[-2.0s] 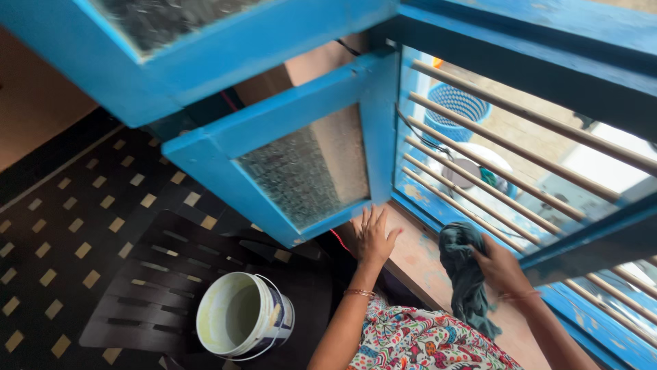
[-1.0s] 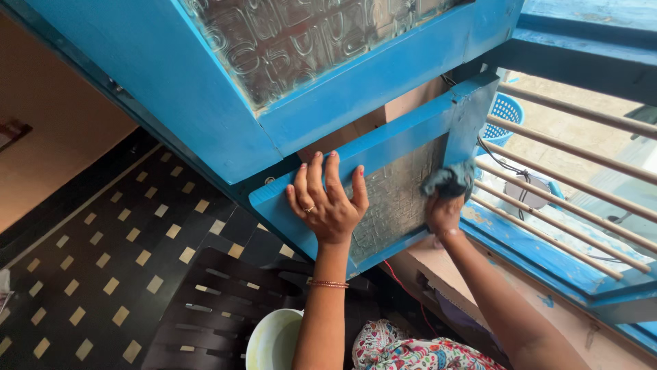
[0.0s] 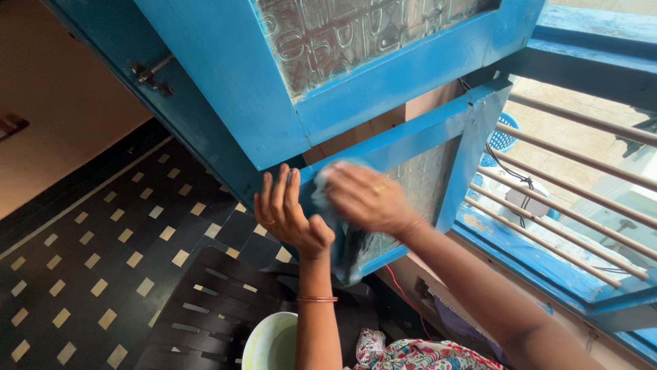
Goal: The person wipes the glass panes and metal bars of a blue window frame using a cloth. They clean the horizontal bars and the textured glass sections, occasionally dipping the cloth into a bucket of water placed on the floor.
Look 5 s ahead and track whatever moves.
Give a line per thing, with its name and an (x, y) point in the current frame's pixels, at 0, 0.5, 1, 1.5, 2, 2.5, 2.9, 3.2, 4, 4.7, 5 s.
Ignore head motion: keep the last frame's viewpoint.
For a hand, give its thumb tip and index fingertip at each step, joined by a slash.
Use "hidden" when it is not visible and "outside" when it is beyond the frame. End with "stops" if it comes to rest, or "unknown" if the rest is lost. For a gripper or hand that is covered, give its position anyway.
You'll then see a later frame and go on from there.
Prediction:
dark teal cloth: (337, 206) (420, 169) (448, 184) (409, 221) (458, 160) (436, 248) (341, 182) (335, 204) (360, 256) (360, 274) (371, 275)
small blue window shutter with glass pane: (395, 180) (393, 176) (394, 179) (378, 188) (389, 195) (389, 187) (404, 179) (387, 187) (383, 189) stops
left hand: (314, 213)/(297, 171) (314, 224)/(295, 169) (318, 214)/(293, 166) (324, 201)/(294, 167) (321, 199)/(291, 174) (316, 205)/(295, 169) (294, 217)/(303, 170) (292, 226)/(305, 177) (298, 216)/(306, 178) (308, 192)/(297, 177) (317, 197)/(299, 178)
right hand: (341, 202)/(335, 188) (356, 163)/(347, 151) (478, 103)/(465, 88) (389, 158)/(373, 139) (453, 181)/(438, 159) (454, 223)/(455, 215) (353, 193)/(355, 160) (328, 217)/(340, 195) (359, 255)/(367, 230) (361, 240)/(364, 226) (372, 274)/(372, 253)

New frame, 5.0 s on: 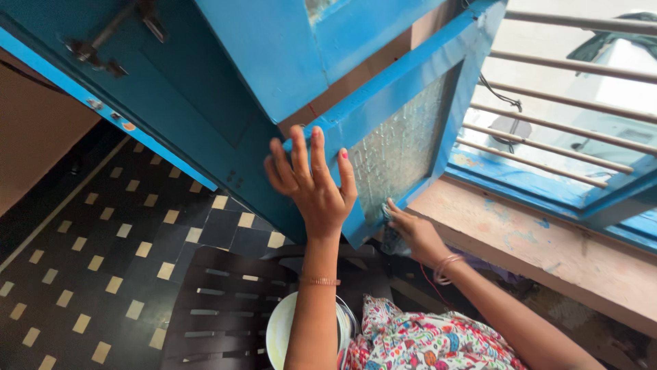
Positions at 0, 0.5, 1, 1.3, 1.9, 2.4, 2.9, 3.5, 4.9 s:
dark teal cloth: (392, 232) (466, 271) (449, 254) (491, 202) (370, 161) (376, 157) (384, 147) (413, 165) (393, 197)
small blue window shutter with glass pane: (395, 139) (395, 136) (395, 136) (395, 136) (406, 122) (410, 118) (404, 118) (403, 130) (403, 134)
left hand: (340, 155)/(318, 137) (463, 246)/(461, 244) (403, 192)/(425, 203) (453, 206)/(461, 199) (357, 155)/(325, 154) (356, 180)/(336, 161) (350, 184)/(335, 164) (360, 168)/(342, 168) (357, 174)/(345, 172)
right hand: (393, 230)/(388, 210) (458, 226)/(453, 217) (476, 265)/(465, 262) (499, 211)/(497, 183) (373, 179)/(373, 168) (375, 179)/(375, 169) (378, 171)/(381, 165) (402, 181)/(411, 162) (385, 210)/(390, 203)

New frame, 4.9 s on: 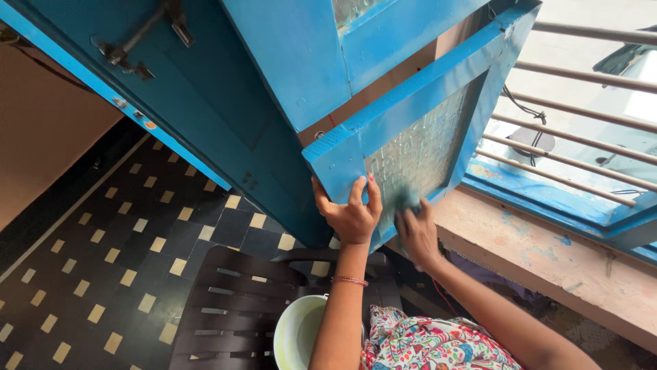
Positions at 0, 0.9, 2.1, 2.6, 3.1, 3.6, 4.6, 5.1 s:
dark teal cloth: (406, 202) (466, 247) (602, 204) (616, 189) (545, 183) (586, 80) (473, 123) (469, 148)
small blue window shutter with glass pane: (419, 139) (416, 140) (408, 142) (408, 142) (408, 142) (419, 124) (416, 138) (427, 130)
left hand: (369, 178)/(358, 176) (373, 176)/(359, 180) (624, 192)/(619, 186) (574, 164)/(571, 168) (564, 159)/(554, 149) (467, 121)/(454, 98) (446, 154)/(453, 127) (379, 154)/(362, 147)
right hand: (397, 215)/(402, 208) (475, 225)/(463, 224) (622, 219)/(640, 175) outside/(648, 167) (569, 204)/(556, 180) (582, 97)/(577, 85) (453, 129)/(485, 98) (442, 158)/(471, 125)

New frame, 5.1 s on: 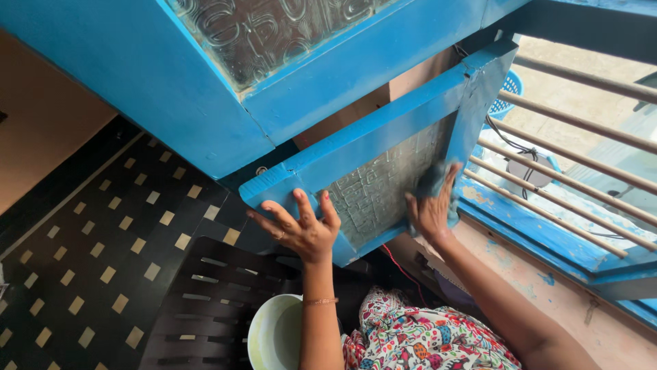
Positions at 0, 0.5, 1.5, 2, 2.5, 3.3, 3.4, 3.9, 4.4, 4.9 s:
dark teal cloth: (435, 187) (379, 202) (412, 204) (400, 201) (381, 206) (361, 214) (364, 218) (386, 245) (387, 250) (382, 249)
small blue window shutter with glass pane: (385, 170) (389, 159) (377, 166) (381, 166) (380, 165) (378, 169) (378, 169) (376, 173) (374, 175) (371, 176)
left hand: (324, 192)/(296, 189) (307, 225)/(277, 207) (319, 210)/(285, 217) (319, 213)/(285, 221) (314, 226)/(292, 217) (308, 232)/(298, 216) (310, 228)/(297, 218) (325, 212)/(301, 221) stops
right hand: (409, 193)/(439, 165) (338, 208)/(332, 190) (380, 208)/(416, 183) (371, 202)/(406, 177) (354, 227)/(372, 194) (341, 228)/(353, 201) (344, 231)/(351, 209) (397, 256)/(395, 244) (368, 262)/(368, 256) (393, 240)/(396, 230)

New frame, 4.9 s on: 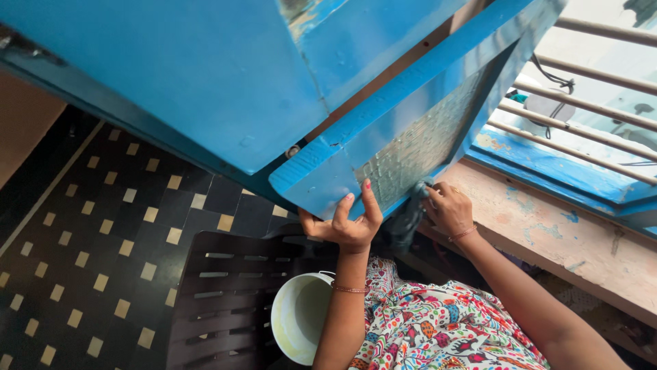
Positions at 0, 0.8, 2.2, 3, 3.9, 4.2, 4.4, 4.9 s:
dark teal cloth: (411, 214) (370, 216) (491, 116) (428, 195) (631, 248) (634, 237) outside outside
small blue window shutter with glass pane: (419, 128) (421, 128) (428, 118) (422, 120) (414, 129) stops
left hand: (363, 182)/(345, 196) (317, 241)/(341, 212) (384, 163)/(384, 158) (390, 160)/(388, 152) (612, 196)/(609, 183) (628, 217)/(620, 217) outside outside
right hand: (422, 203)/(424, 190) (372, 214)/(372, 204) (472, 122)/(487, 108) (440, 175)/(425, 184) (626, 202)/(604, 206) outside outside outside

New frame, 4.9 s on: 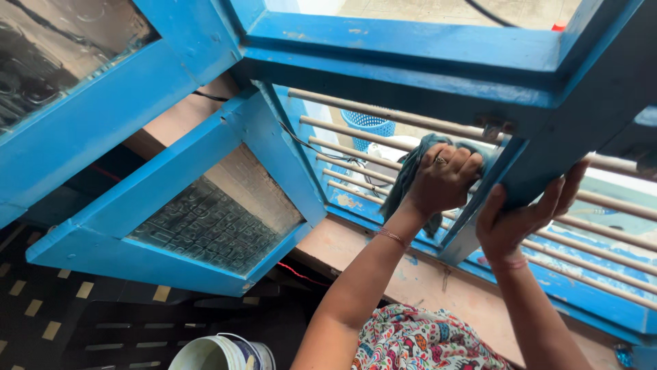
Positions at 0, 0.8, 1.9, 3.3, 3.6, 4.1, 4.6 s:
dark teal cloth: (421, 175) (401, 186) (379, 181) (312, 146) (374, 176) (306, 161) (416, 186)
left hand: (479, 170)/(477, 159) (414, 149)/(401, 148) (395, 159)/(385, 148) (344, 156)/(337, 148) (390, 185)/(388, 176) (340, 159)/(336, 155) (433, 194)/(434, 187)
right hand: (501, 192)/(558, 179) (491, 212)/(548, 199) (469, 217)/(490, 203) (480, 221)/(494, 206) (478, 224)/(493, 208) (474, 225)/(496, 214) (472, 225)/(488, 214)

